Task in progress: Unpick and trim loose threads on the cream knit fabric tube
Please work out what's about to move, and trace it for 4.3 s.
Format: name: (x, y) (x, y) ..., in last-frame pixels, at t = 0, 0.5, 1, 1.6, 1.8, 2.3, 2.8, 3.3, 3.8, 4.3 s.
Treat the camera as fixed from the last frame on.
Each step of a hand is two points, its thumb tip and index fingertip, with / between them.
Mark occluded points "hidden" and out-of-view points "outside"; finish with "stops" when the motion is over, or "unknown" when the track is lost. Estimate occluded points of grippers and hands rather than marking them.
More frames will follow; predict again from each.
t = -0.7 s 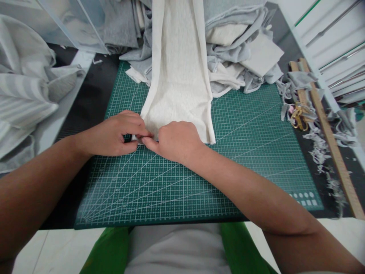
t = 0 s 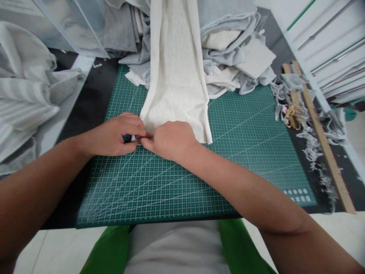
cream knit fabric tube: (176, 71) (176, 69) (176, 68) (176, 68) (176, 67) (178, 68) (190, 73) (189, 76) (189, 70) (188, 74)
blue thread snips: (150, 137) (147, 136) (144, 136) (158, 139) (162, 140) (173, 142) (202, 143) (204, 137) (195, 140) (193, 141)
left hand: (137, 140)/(146, 143) (136, 140)/(145, 144) (136, 139)/(144, 142) (135, 138)/(141, 140) (134, 138)/(143, 139) (139, 138)/(148, 137) (158, 144)/(165, 140) (161, 149)/(171, 141) (159, 150)/(169, 144) (159, 150)/(170, 145)
right hand: (140, 138)/(160, 142) (136, 138)/(156, 142) (136, 138)/(154, 141) (130, 137)/(149, 141) (127, 137)/(150, 141) (161, 147)/(176, 138) (197, 148)/(203, 141) (202, 138)/(199, 142) (188, 141)/(190, 144) (186, 140)/(190, 146)

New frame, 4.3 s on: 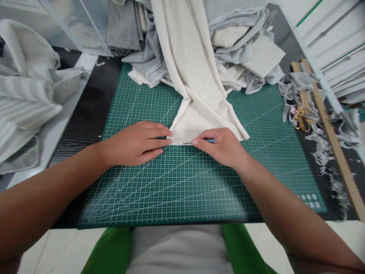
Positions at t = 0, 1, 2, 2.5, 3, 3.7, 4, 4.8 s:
blue thread snips: (197, 142) (195, 142) (194, 143) (195, 144) (193, 144) (192, 143) (192, 144) (189, 145)
right hand: (190, 141)/(194, 147) (188, 141)/(192, 147) (187, 142)/(190, 147) (191, 142)/(190, 147) (189, 141)/(189, 147) (188, 144)/(188, 147) (188, 144)/(187, 146) (186, 145)/(183, 147)

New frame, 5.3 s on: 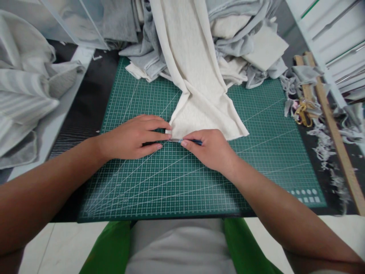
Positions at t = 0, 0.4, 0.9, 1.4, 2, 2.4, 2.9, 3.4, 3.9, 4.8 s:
cream knit fabric tube: (192, 68) (192, 66) (191, 66) (192, 67) (192, 66) (191, 66) (192, 66) (189, 68) (189, 80) (178, 102)
blue thread snips: (185, 141) (185, 141) (185, 141) (183, 141) (183, 141) (182, 142) (181, 141) (186, 146) (190, 155) (206, 163)
left hand: (160, 146)/(173, 141) (160, 146)/(171, 139) (159, 145)/(169, 140) (160, 145)/(168, 141) (160, 145)/(170, 139) (160, 145)/(170, 137) (159, 145)/(169, 139) (155, 140)/(168, 138) (154, 141)/(162, 142) (154, 137)/(146, 138)
right hand: (181, 141)/(180, 146) (182, 139)/(181, 147) (181, 141)/(180, 145) (179, 142)/(178, 146) (179, 140)/(178, 144) (178, 143)/(178, 145) (177, 143)/(176, 144) (179, 146)/(179, 150) (183, 158)/(184, 161) (205, 170)/(204, 168)

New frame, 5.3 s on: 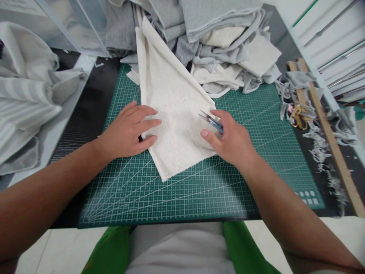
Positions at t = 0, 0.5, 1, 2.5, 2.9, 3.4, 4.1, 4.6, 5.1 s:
cream knit fabric tube: (174, 113) (168, 143) (175, 169) (187, 181) (184, 182) (184, 184) (186, 181) (184, 177) (184, 178)
blue thread snips: (212, 123) (202, 148) (198, 151) (219, 154) (225, 228) (232, 236) (208, 97) (205, 90) (193, 101)
left hand: (155, 136)/(161, 126) (150, 132)/(158, 123) (156, 136)/(160, 125) (182, 212)/(196, 194) (183, 216)/(198, 197) (156, 220)/(171, 203) (202, 147)/(204, 144) (198, 140)/(198, 127) (198, 142)/(199, 123)
right hand: (200, 131)/(207, 115) (194, 150)/(192, 142) (196, 151)/(190, 138) (217, 157)/(222, 160) (210, 217)/(221, 213) (234, 214)/(233, 225) (193, 78)/(194, 109) (192, 87)/(194, 105) (180, 103)/(188, 105)

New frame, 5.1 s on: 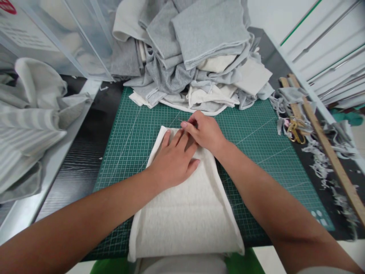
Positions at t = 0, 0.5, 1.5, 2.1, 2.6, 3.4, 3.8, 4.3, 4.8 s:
blue thread snips: (191, 121) (182, 129) (179, 128) (178, 128) (176, 129) (175, 129) stops
left hand: (198, 160)/(198, 140) (197, 159)/(196, 141) (197, 160)/(195, 141) (190, 160)/(190, 142) (186, 159)/(186, 142) stops
right hand: (180, 122)/(187, 123) (180, 122)/(190, 132) (178, 123)/(188, 130) (178, 124)/(188, 130) (176, 124)/(188, 129) (175, 124)/(187, 128) stops

